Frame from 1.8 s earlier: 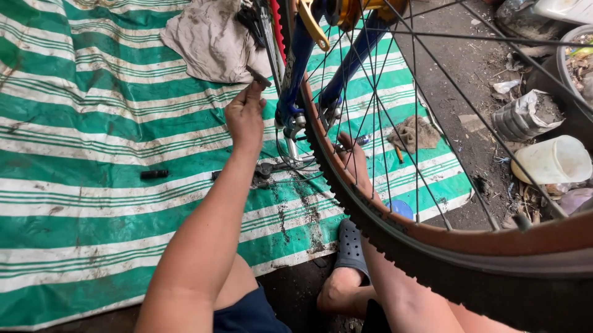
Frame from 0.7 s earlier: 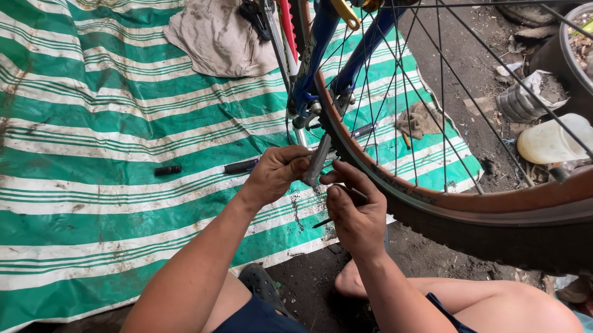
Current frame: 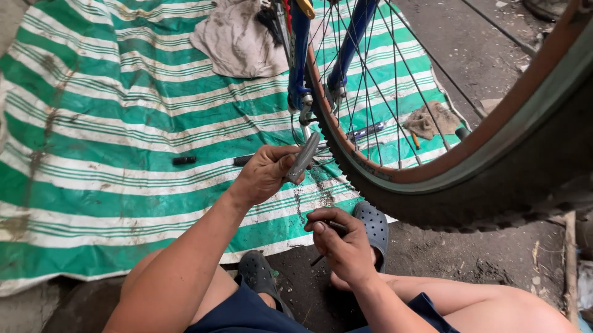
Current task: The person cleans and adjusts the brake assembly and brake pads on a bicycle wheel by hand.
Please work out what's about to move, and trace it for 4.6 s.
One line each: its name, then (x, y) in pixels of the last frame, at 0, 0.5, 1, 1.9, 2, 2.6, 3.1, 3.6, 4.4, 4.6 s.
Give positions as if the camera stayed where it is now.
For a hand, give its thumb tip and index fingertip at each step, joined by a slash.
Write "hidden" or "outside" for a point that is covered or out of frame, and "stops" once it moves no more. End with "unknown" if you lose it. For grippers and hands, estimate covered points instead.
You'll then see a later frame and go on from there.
grey brake pad: (303, 157) (316, 199) (336, 227) (356, 238) (356, 238) (353, 233) (352, 231) (348, 228) (336, 241) (337, 243)
black Allen key: (324, 252) (343, 274) (352, 293) hidden hidden hidden (378, 292) (373, 287) (366, 261) (368, 260)
left hand: (293, 159)/(312, 164) (304, 199)/(321, 195) (321, 227)/(337, 215) (343, 241)/(356, 224) (342, 241)/(356, 224) (340, 238)/(355, 218) (339, 236)/(354, 219) (339, 233)/(353, 219) (333, 234)/(339, 223) (332, 223)/(338, 223)
right hand: (318, 224)/(309, 217) (335, 257)/(324, 239) (329, 279)/(339, 261) (340, 272)/(356, 269) (339, 273)/(355, 268) (339, 269)/(356, 265) (342, 269)/(360, 267) (340, 264)/(356, 262) (359, 252)/(356, 241) (358, 250)/(357, 243)

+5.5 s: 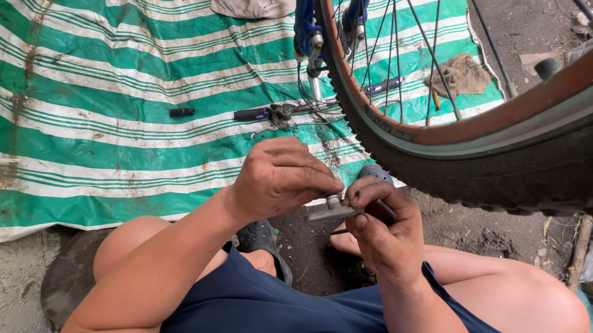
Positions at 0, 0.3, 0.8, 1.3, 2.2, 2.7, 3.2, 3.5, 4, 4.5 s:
grey brake pad: (335, 213) (330, 219) (327, 216) (329, 189) (330, 160) (319, 158) (313, 150) (305, 158) (297, 165) (292, 168)
black Allen key: (371, 222) (373, 216) (372, 218) (370, 218) (334, 210) (328, 202) (321, 197) (316, 199) (310, 202) (307, 211)
left hand: (334, 196)/(339, 185) (323, 195)/(341, 187) (318, 195)/(335, 186) (323, 191)/(338, 171) (322, 168)/(317, 157) (275, 118)/(276, 125) (300, 234)/(298, 238) (296, 228)/(294, 235) (298, 227)/(297, 235) (307, 212)/(307, 214)
right hand: (356, 218)/(357, 209) (353, 213)/(351, 208) (351, 213)/(346, 201) (354, 205)/(352, 191) (331, 181)/(320, 173) (322, 169)/(310, 162) (317, 161)/(307, 154) (309, 169)/(301, 163) (302, 175)/(295, 173) (298, 180)/(289, 175)

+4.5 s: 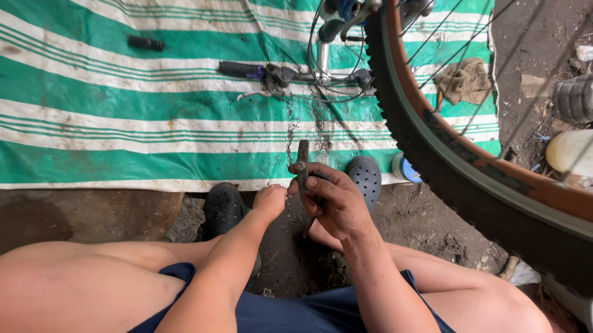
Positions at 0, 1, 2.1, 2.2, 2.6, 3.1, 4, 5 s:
grey brake pad: (302, 166) (352, 186) (349, 216) (355, 224) (362, 237) (364, 237) (363, 232) (370, 201)
black Allen key: (312, 220) (352, 250) (382, 245) (394, 256) (392, 271) (392, 273) (412, 277) (406, 255)
left hand: (285, 197)/(285, 198) (337, 172)/(326, 188) (354, 211)/(365, 210) (349, 221)/(362, 214) (352, 230)/(366, 221) (354, 228)/(367, 220) (360, 227)/(375, 221) (351, 204)/(352, 206)
right hand: (308, 181)/(296, 171) (353, 211)/(339, 187) (341, 247)/(351, 212) (355, 262)/(357, 222) (381, 261)/(366, 238) (382, 258)/(370, 235) (387, 278)/(370, 229) (384, 237)/(382, 217)

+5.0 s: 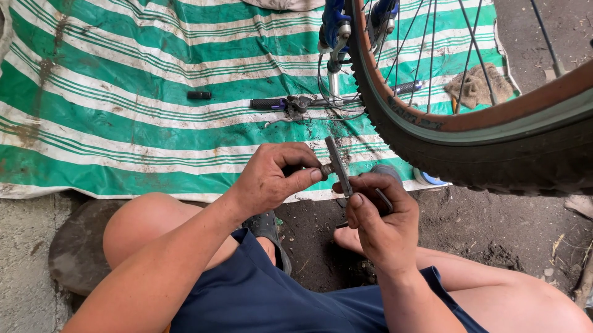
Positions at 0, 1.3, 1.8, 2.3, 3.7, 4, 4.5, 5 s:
grey brake pad: (338, 166) (329, 182) (329, 184) (335, 192) (331, 164) (324, 164) (328, 163) (332, 124)
black Allen key: (374, 209) (378, 211) (377, 214) (353, 227) (350, 212) (350, 211) (348, 215) (335, 187)
left hand: (323, 169)/(326, 173) (319, 174)/(330, 163) (319, 177)/(329, 166) (321, 182)/(330, 178) (310, 161)/(312, 168) (306, 164)/(314, 168) (311, 159)/(317, 167) (312, 121)/(314, 126)
right hand: (353, 195)/(351, 180) (343, 211)/(358, 198) (341, 214)/(352, 201) (348, 209)/(344, 196) (343, 198)/(333, 169) (343, 192)/(336, 170) (349, 181)/(334, 164) (334, 147)/(334, 126)

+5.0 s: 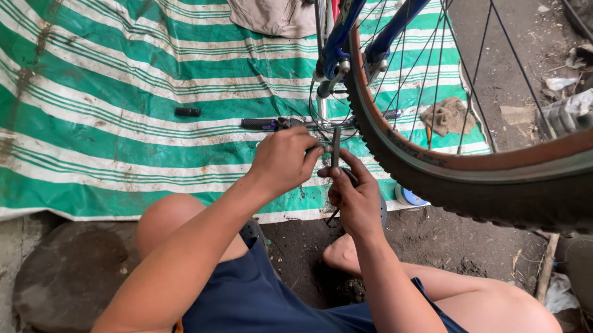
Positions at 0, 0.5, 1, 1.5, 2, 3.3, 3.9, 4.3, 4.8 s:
grey brake pad: (335, 150) (342, 102) (355, 100) (364, 104) (359, 103) (375, 70) (367, 62) (367, 66) (350, 68)
black Allen key: (337, 209) (326, 155) (321, 134) (320, 127) (314, 125) (368, 72) (352, 71) (343, 86) (326, 105)
left hand: (318, 146)/(318, 151) (328, 102)/(330, 103) (343, 98)/(344, 99) (345, 98)/(351, 95) (334, 84)/(343, 80) (345, 96)/(354, 86) (343, 76)/(351, 59) (343, 79)/(350, 63) (342, 70)/(350, 59)
right hand: (337, 171)/(336, 152) (342, 116)/(344, 107) (353, 117)/(355, 109) (363, 113)/(366, 109) (360, 110)/(362, 109) (383, 80)/(384, 83) (370, 72)/(372, 73) (363, 74)/(368, 72) (361, 84)/(358, 88)

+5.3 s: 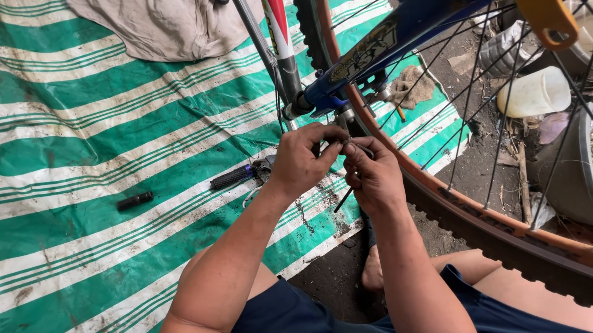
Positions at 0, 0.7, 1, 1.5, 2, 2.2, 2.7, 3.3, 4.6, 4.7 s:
grey brake pad: (344, 141) (316, 160) (313, 161) (326, 148) (337, 139) (356, 106) (358, 103) (358, 106) (342, 137) (340, 146)
black Allen key: (348, 193) (329, 214) (292, 227) (282, 239) stops
left hand: (340, 141)/(347, 134) (310, 152)/(315, 146) (304, 152)/(311, 150) (317, 148)/(321, 143) (331, 153)/(336, 148) (327, 132)/(324, 126) (335, 133)/(336, 123) (342, 130)/(342, 121) (333, 144)/(336, 129) (330, 157)/(337, 143)
right hand: (347, 143)/(349, 144) (325, 182)/(313, 179) (285, 223)/(288, 210) (332, 150)/(337, 136) (333, 152)/(336, 139) (356, 129)/(366, 119) (362, 110)/(368, 103) (359, 103)/(366, 96) (345, 143)/(350, 136) (342, 157)/(346, 148)

